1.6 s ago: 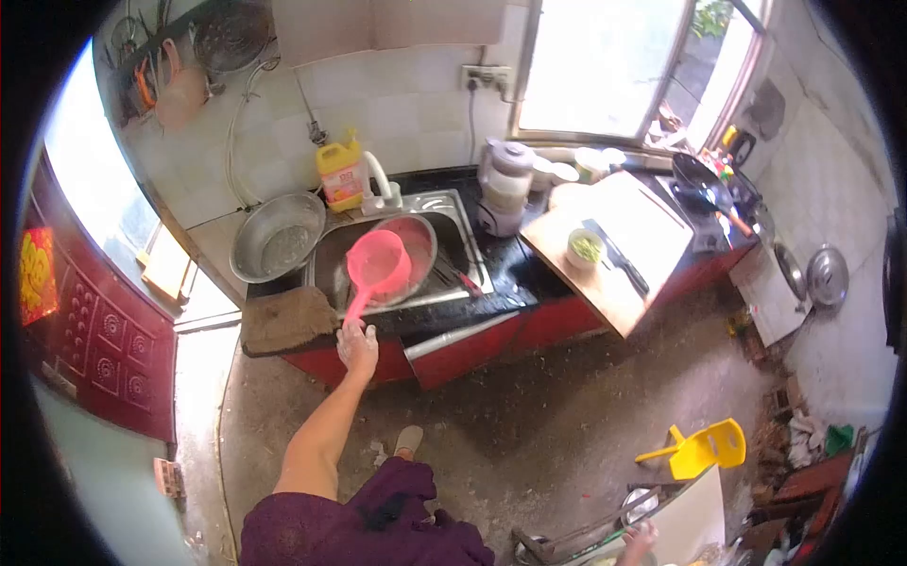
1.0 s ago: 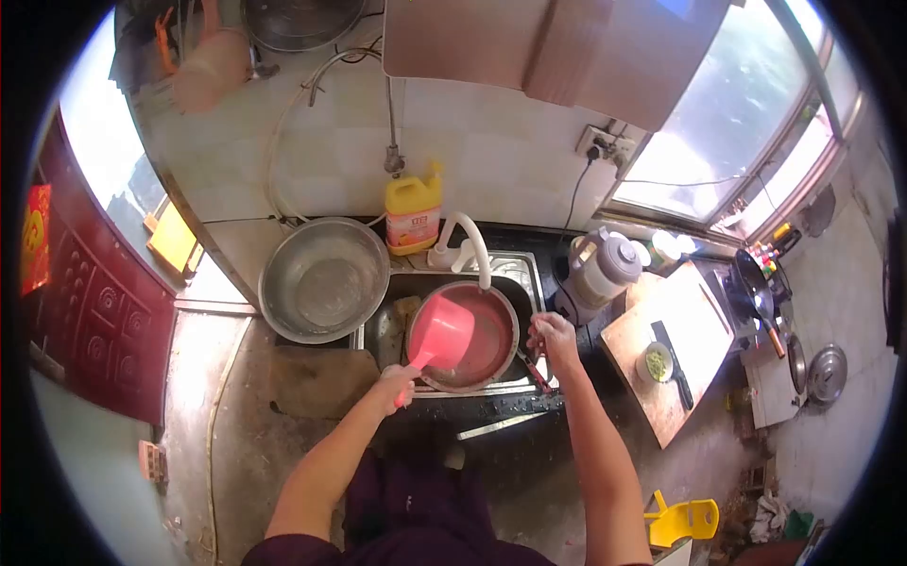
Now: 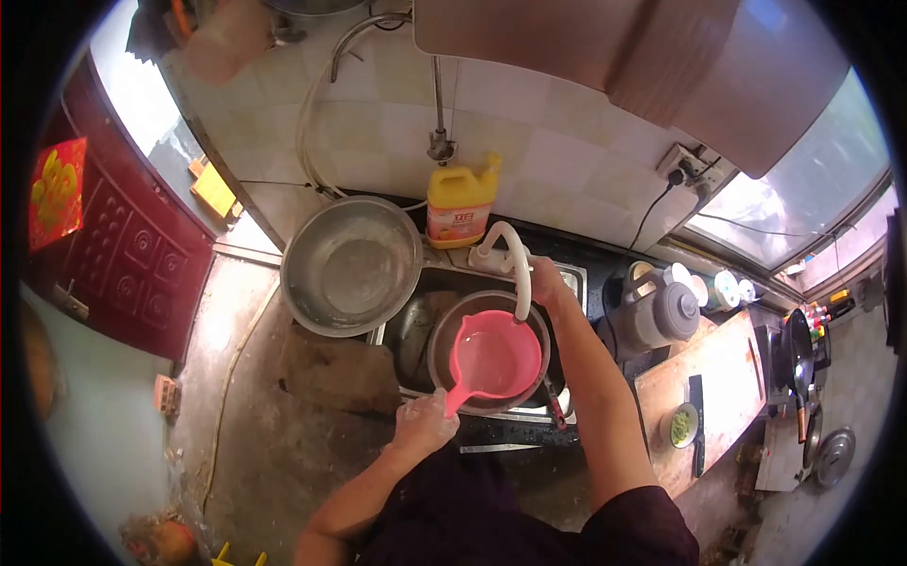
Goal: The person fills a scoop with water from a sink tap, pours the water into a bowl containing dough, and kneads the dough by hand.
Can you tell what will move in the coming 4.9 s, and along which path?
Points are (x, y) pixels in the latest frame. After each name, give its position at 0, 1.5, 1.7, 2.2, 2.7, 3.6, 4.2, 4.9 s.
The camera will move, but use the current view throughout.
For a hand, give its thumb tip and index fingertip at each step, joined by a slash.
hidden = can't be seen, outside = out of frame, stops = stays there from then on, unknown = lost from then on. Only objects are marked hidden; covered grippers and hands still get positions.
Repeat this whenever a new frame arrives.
pink plastic water scoop: (495, 357) (505, 362) (501, 359) (506, 380) outside outside outside outside
small tap handle: (530, 265) (532, 276) (530, 277) (552, 289) hidden hidden hidden hidden
left hand: (452, 415)/(442, 404) (486, 420)/(475, 408) (483, 417)/(472, 405) (464, 447)/(457, 428) outside outside outside outside
right hand: (515, 263)/(509, 263) (515, 312)/(528, 297) (518, 310)/(524, 294) (555, 319)/(555, 304) outside outside outside outside

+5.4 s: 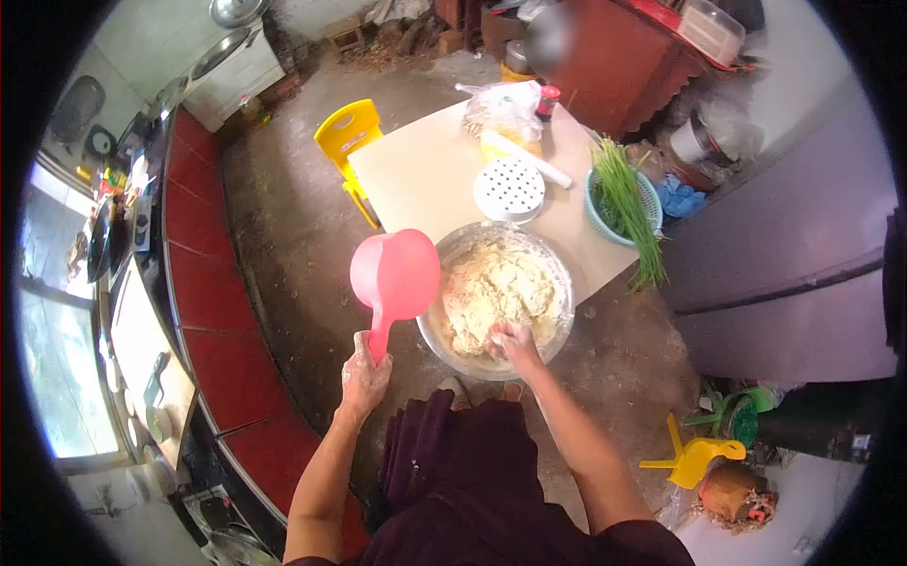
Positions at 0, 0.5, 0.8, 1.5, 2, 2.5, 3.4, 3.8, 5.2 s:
pink plastic water scoop: (394, 277) (389, 296) (393, 288) (531, 285) (421, 201) (408, 199) stops
lump of pale dough: (497, 294) (499, 290) (496, 295) (513, 295) (509, 287) (498, 276) (484, 266) (482, 261) (508, 275)
left hand: (386, 358)/(370, 335) (391, 379)/(373, 360) (386, 376)/(369, 355) (492, 362)/(488, 339) (406, 262)/(403, 258) (395, 259)/(397, 266) (427, 294)/(418, 290) (401, 245)/(387, 251) (399, 235)/(400, 244)
right hand: (495, 334)/(492, 332) (433, 298)/(438, 297) (468, 356)/(456, 342) (549, 303)/(542, 300) (528, 331)/(541, 316) (536, 297)/(550, 280) (483, 308)/(478, 291) (481, 315)/(484, 291) (499, 319)/(495, 297)

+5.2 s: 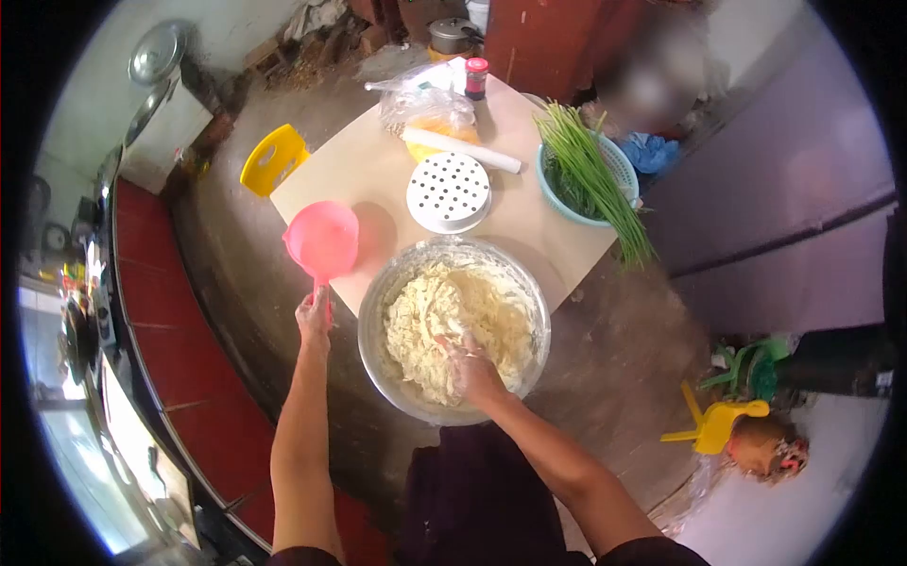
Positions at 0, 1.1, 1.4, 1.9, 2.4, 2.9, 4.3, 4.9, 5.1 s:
lump of pale dough: (438, 330) (432, 309) (431, 315) (427, 318) (422, 321) (421, 323) (411, 304) (380, 304) (386, 294)
large metal mixing bowl: (453, 330) (453, 330) (453, 330) (453, 330) (453, 330) (453, 330) (442, 321) (429, 313) (428, 310)
left hand: (322, 285)/(328, 293) (444, 338)/(389, 329) (444, 339)/(390, 330) (440, 335)/(388, 332) (437, 337)/(388, 328) (436, 336)/(389, 327) (437, 347)/(401, 325) (441, 368)/(411, 337) (440, 362)/(426, 342)
right hand: (454, 363)/(445, 338) (506, 345)/(502, 324) (507, 342)/(505, 325) (506, 378)/(501, 373) (507, 362)/(509, 352) (473, 412)/(478, 409) (498, 311)/(498, 313) (492, 331)/(480, 295) (478, 359)/(471, 322)

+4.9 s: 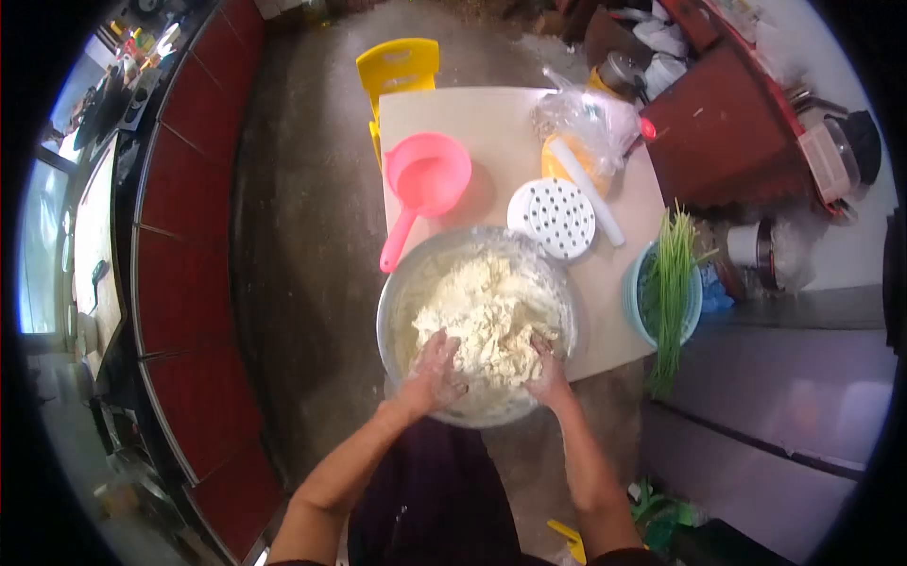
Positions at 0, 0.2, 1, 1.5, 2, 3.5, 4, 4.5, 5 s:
lump of pale dough: (482, 323) (485, 320) (485, 323) (496, 336) (491, 332) (493, 327) (483, 319) stops
left hand: (462, 388)/(454, 343) (468, 385)/(468, 360) (472, 368)/(468, 364) (487, 312)/(485, 262) (497, 318)/(507, 289) (459, 355)/(475, 345) (471, 336)/(467, 339) (446, 340)/(432, 306) (462, 315)/(452, 303)
right hand: (520, 378)/(532, 340) (496, 397)/(512, 361) (504, 366)/(503, 360) (493, 387)/(521, 376) (516, 361)/(522, 347) (497, 388)/(501, 370) (496, 366)/(495, 372) (520, 385)/(523, 357) (521, 309)/(516, 305)

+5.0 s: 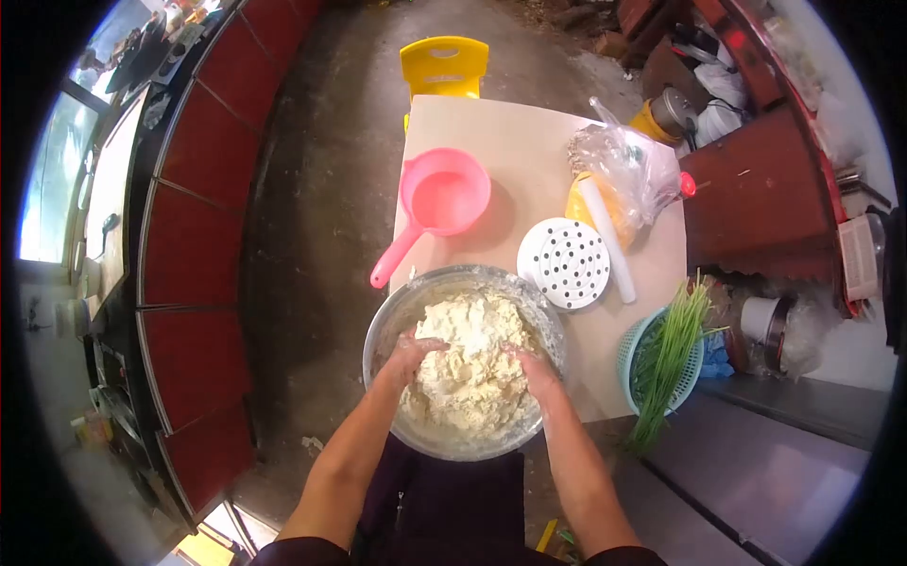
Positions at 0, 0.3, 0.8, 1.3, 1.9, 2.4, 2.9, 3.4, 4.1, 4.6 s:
lump of pale dough: (471, 358) (477, 366) (462, 364) (468, 346) (475, 354) (476, 361) (484, 372) (479, 372) (472, 352) (466, 359)
left hand: (446, 347)/(441, 330) (480, 402)/(459, 365) (456, 430)/(468, 404) (459, 388)/(458, 378) (457, 370)/(450, 366) (498, 336)/(474, 302) (507, 385)/(483, 362) (446, 406)/(434, 398) (456, 374)/(454, 378) (454, 416)/(445, 415)
right hand: (509, 352)/(506, 344) (538, 378)/(527, 372) (500, 416)/(511, 388) (489, 387)/(488, 357) (481, 395)/(499, 361) (512, 389)/(516, 373) (511, 405)/(511, 388) (490, 430)/(502, 410) (488, 397)/(488, 399) (495, 424)/(501, 398)

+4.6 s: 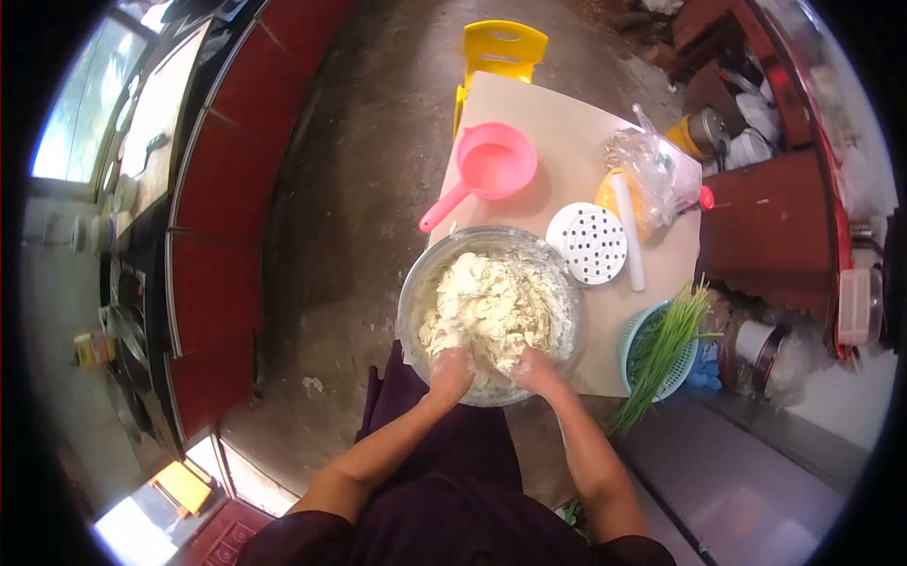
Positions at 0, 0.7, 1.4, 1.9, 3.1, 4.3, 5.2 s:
lump of pale dough: (492, 308) (493, 310) (492, 298) (488, 302) (502, 304) (522, 301) (500, 290)
large metal mixing bowl: (490, 316) (490, 316) (491, 304) (490, 303) (493, 306) (505, 289) (496, 292)
left hand: (473, 358)/(464, 357) (477, 297)/(467, 296) (483, 346)/(473, 337) (479, 358)/(475, 359) (504, 308)/(489, 301) (512, 325)/(501, 318) (473, 334)/(468, 333)
right hand: (509, 370)/(516, 349) (532, 302)/(530, 279) (520, 347)/(538, 317) (505, 357)/(517, 335) (486, 368)/(484, 352) (532, 351)/(545, 332) (495, 349)/(497, 345)

